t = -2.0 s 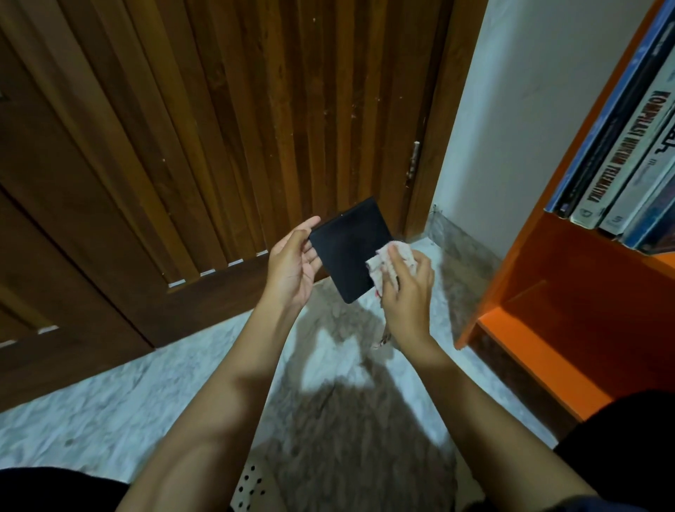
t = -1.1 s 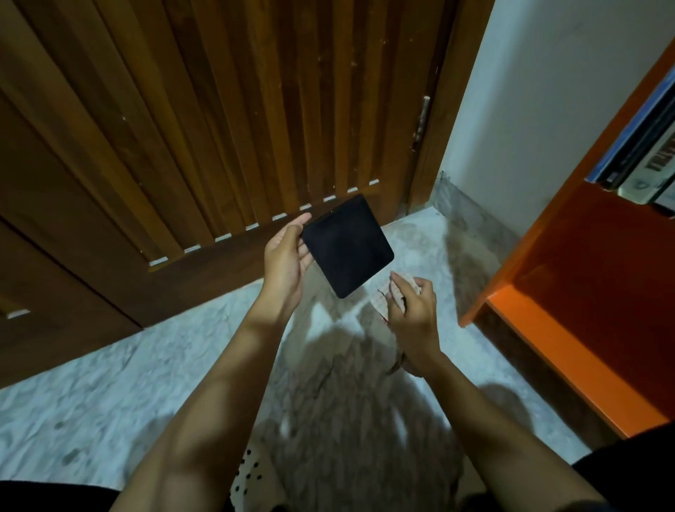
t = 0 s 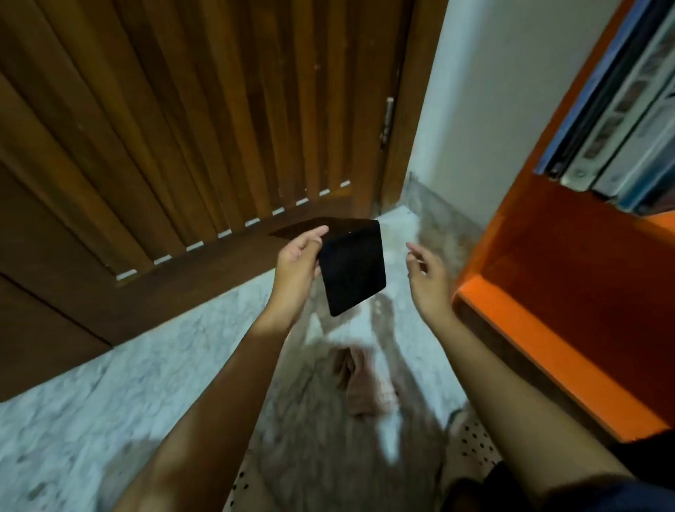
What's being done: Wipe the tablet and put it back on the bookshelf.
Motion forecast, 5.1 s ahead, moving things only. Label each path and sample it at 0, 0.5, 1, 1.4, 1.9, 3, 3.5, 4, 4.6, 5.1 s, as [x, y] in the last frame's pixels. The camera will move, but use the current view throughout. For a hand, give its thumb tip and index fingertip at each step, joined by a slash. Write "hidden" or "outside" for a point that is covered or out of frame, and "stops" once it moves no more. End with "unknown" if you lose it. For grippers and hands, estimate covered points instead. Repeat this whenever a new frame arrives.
black L-shaped metal bookend (tablet): [351, 264] [495, 180] outside outside outside outside outside outside outside outside
row of books: [622, 127] [622, 127] [622, 127] [622, 127] outside outside outside outside outside outside
left hand: [316, 239]/[329, 227] [526, 277]/[559, 237] outside outside outside/[650, 41] outside/[630, 48] outside/[621, 39] outside/[655, 0] outside/[644, 12] outside
right hand: [409, 257]/[403, 246] [534, 160]/[529, 130] outside outside outside outside unknown

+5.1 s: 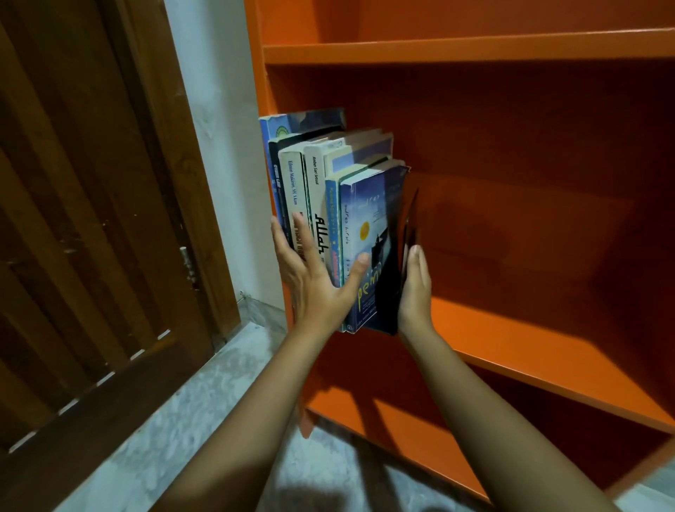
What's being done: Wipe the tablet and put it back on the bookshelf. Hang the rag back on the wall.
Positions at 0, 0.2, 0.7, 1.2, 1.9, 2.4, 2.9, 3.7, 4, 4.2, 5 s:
black L-shaped metal bookend (tablet): [395, 280] [386, 270] [375, 249] [378, 254] [383, 254] [372, 262] stops
pink checked rag: hidden hidden hidden hidden hidden outside outside outside [165, 464] [63, 324] hidden
row of books: [335, 224] [337, 222] [339, 208] [342, 213] stops
left hand: [367, 251]/[296, 210] [351, 244]/[298, 210] [352, 235]/[304, 207] [357, 246]/[309, 208] [351, 260]/[308, 211] [341, 277]/[310, 238] [250, 424]/[237, 411] outside [149, 472]/[166, 472] [61, 347]/[78, 353] unknown
right hand: [408, 246]/[406, 240] [401, 249]/[404, 240] [385, 248]/[392, 236] [384, 254]/[395, 240] [379, 272]/[384, 255] [380, 286]/[382, 271] [291, 432]/[291, 430] outside [195, 457]/[186, 446] [141, 335]/[133, 332] unknown

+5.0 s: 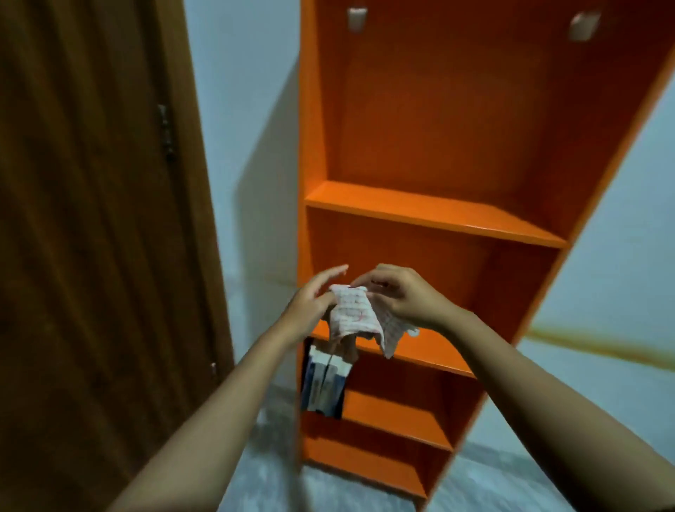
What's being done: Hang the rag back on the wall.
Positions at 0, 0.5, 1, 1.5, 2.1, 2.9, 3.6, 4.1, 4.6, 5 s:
pink checked rag: [364, 319] outside outside outside outside outside outside outside outside outside
left hand: [341, 292]/[350, 267] [632, 317]/[622, 313] outside outside outside outside outside outside outside outside
right hand: [370, 292]/[353, 286] [673, 320]/[653, 312] outside outside outside outside outside outside outside outside

